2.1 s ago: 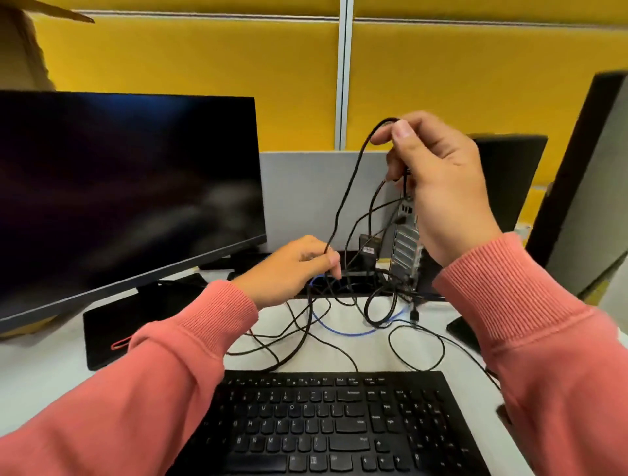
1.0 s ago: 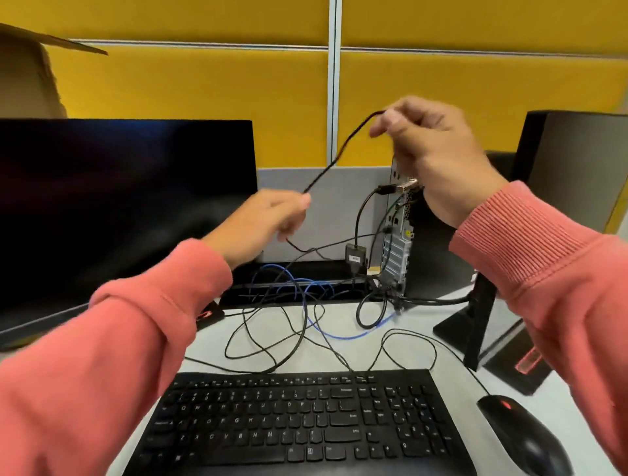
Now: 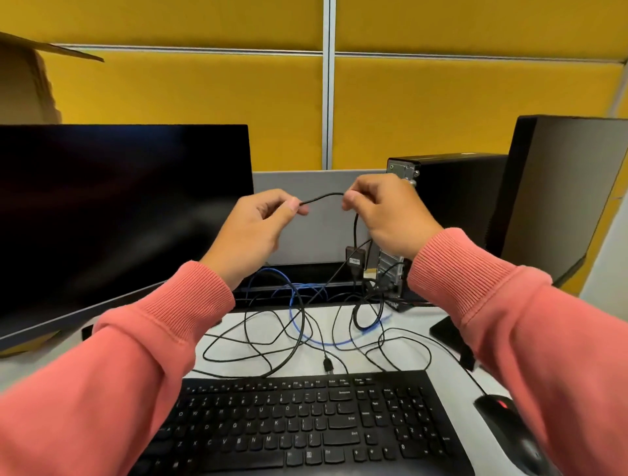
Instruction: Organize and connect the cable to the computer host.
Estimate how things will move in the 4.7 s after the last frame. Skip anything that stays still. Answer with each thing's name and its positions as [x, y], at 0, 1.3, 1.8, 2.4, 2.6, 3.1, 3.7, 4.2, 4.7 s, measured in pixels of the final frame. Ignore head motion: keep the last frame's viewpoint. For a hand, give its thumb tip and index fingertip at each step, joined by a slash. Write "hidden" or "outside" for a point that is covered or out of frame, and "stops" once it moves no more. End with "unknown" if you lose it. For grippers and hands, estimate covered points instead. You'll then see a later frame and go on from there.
thin black USB mouse cable: [326, 195] [310, 213] [313, 235] [300, 243] [292, 207] [288, 210] [323, 197] [346, 227] [316, 239]
left hand: [294, 199]/[304, 215] [278, 247]/[290, 260] [267, 249]/[277, 261] [294, 240]/[300, 252] [228, 202]/[236, 216] [185, 232]/[180, 246] [262, 236]/[291, 227] [311, 271]/[335, 260] [316, 254]/[325, 277]
right hand: [346, 190]/[343, 207] [342, 235]/[348, 250] [375, 246]/[360, 245] [306, 258]/[292, 246] [347, 231]/[341, 244] [384, 205]/[385, 203] [354, 263]/[348, 228] [311, 279]/[300, 267] [307, 280]/[302, 261]

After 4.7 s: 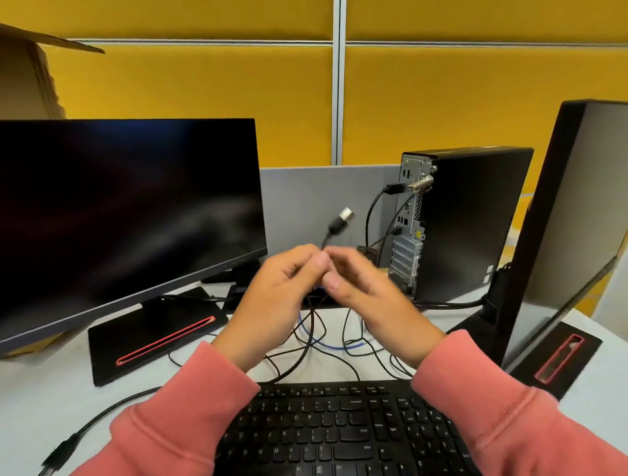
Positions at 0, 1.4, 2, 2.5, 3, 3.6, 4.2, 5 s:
thin black USB mouse cable: [327, 240] [319, 241] [336, 231] [349, 229] [409, 330] [412, 325] [417, 324] [418, 323]
left hand: [327, 256]/[337, 281] [311, 239]/[323, 249] [331, 236]/[343, 242] [345, 234]/[349, 233] [391, 228]/[392, 229] [392, 223]/[389, 225] [389, 219]/[389, 215] [393, 216]/[392, 206]
right hand: [318, 285]/[312, 264] [415, 341]/[417, 339] [339, 236]/[337, 228] [356, 232]/[353, 231] [446, 149]/[437, 145] [438, 159]/[435, 154] stops

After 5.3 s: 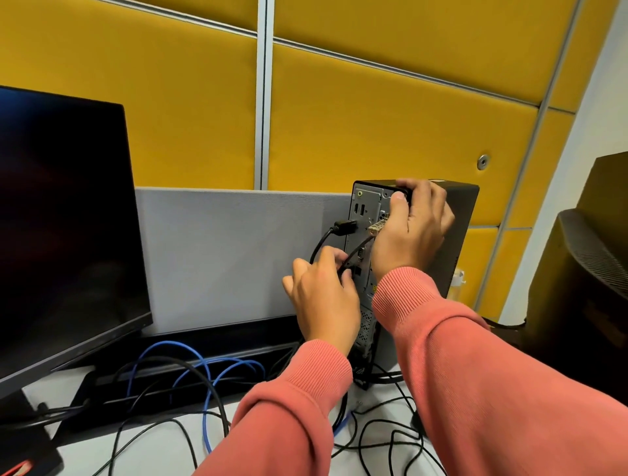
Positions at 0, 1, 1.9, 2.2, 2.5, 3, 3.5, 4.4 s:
thin black USB mouse cable: [388, 423] outside stops
thin black keyboard cable: [152, 425] [152, 425] [230, 458] [226, 469] outside [247, 438] [258, 451] [225, 332]
thick black display cable: [212, 388] [212, 388] outside outside stops
left hand: [347, 267]/[344, 254] [263, 368]/[283, 344] outside outside outside outside outside outside
right hand: [404, 195]/[396, 187] [381, 224]/[413, 191] outside outside outside outside outside [308, 447]/[307, 356]

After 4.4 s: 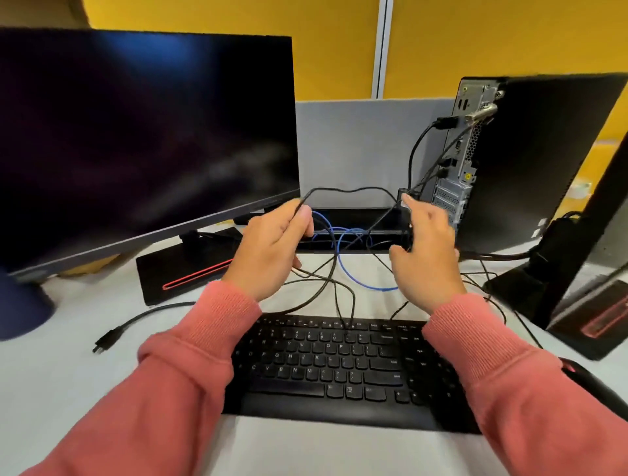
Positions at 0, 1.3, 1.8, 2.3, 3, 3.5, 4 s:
thin black keyboard cable: [348, 190] [403, 22] outside [366, 8] [406, 13] [380, 71] [351, 79]
thick black display cable: [299, 306] [299, 306] [299, 306] [299, 306] [253, 262] [274, 213] [266, 251]
left hand: [304, 207]/[307, 237] [284, 108]/[274, 140] [380, 25]/[358, 71] outside/[308, 13] [310, 80]/[297, 124] outside/[351, 8] [329, 107]/[325, 123]
right hand: [395, 248]/[400, 200] outside [364, 38]/[357, 46] [461, 82]/[442, 103] outside [429, 154]/[413, 163] [374, 70]/[356, 104]

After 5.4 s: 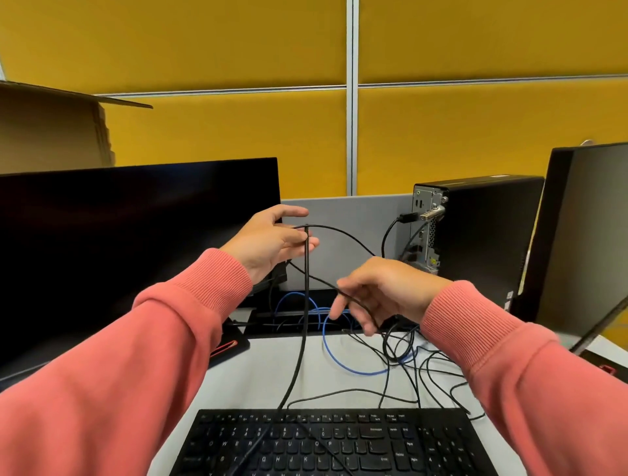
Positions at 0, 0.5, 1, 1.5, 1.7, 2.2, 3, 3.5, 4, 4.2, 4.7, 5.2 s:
thin black keyboard cable: [343, 233] [326, 241] [367, 343] [350, 389] stops
thick black display cable: [306, 294] [312, 294] [304, 260] [320, 227] [323, 227] [342, 191] [334, 264] [348, 295] [341, 308] [331, 312] [309, 329] [321, 316]
left hand: [301, 241]/[307, 216] [306, 234]/[317, 225] [303, 186]/[301, 174] [312, 169]/[300, 127] [311, 167]/[297, 125] [286, 180]/[285, 190] [318, 330]/[320, 346] [331, 304]/[341, 291] [354, 251]/[370, 229] [350, 236]/[372, 228] [369, 226]/[372, 236] [384, 202]/[385, 205]
right hand: [341, 284]/[337, 315] [324, 248]/[335, 256] [349, 316]/[365, 317] [310, 299]/[315, 308] [320, 290]/[325, 304] [395, 229]/[388, 239] [375, 216]/[378, 197] [364, 237]/[357, 229] [355, 241]/[350, 239] [359, 240]/[352, 233] [377, 227]/[371, 224] [428, 177]/[438, 170]

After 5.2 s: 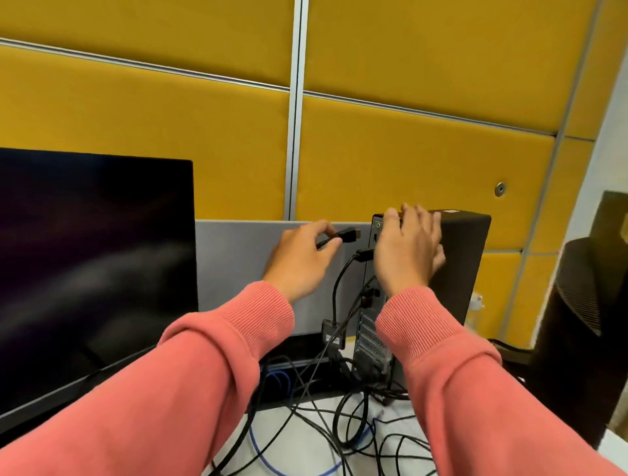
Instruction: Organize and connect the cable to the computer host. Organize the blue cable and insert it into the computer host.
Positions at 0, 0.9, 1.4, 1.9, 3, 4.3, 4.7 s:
thin black keyboard cable: [314, 422] [314, 422] [314, 422] [314, 422] [314, 422] [309, 433] [316, 438]
thick black display cable: [250, 417] [357, 238] [274, 416] [276, 404] [279, 407] [301, 348] [301, 348]
left hand: [341, 236]/[341, 238] [358, 235]/[353, 248] [351, 240]/[358, 241] [353, 237]/[352, 246] [349, 265]/[359, 235] [216, 358]/[225, 337] [231, 402]/[234, 396]
right hand: [397, 208]/[403, 200] [403, 238]/[397, 218] [403, 241]/[397, 218] [403, 238]/[396, 218] [411, 232]/[397, 214] [344, 463]/[322, 472] [345, 462]/[318, 465]

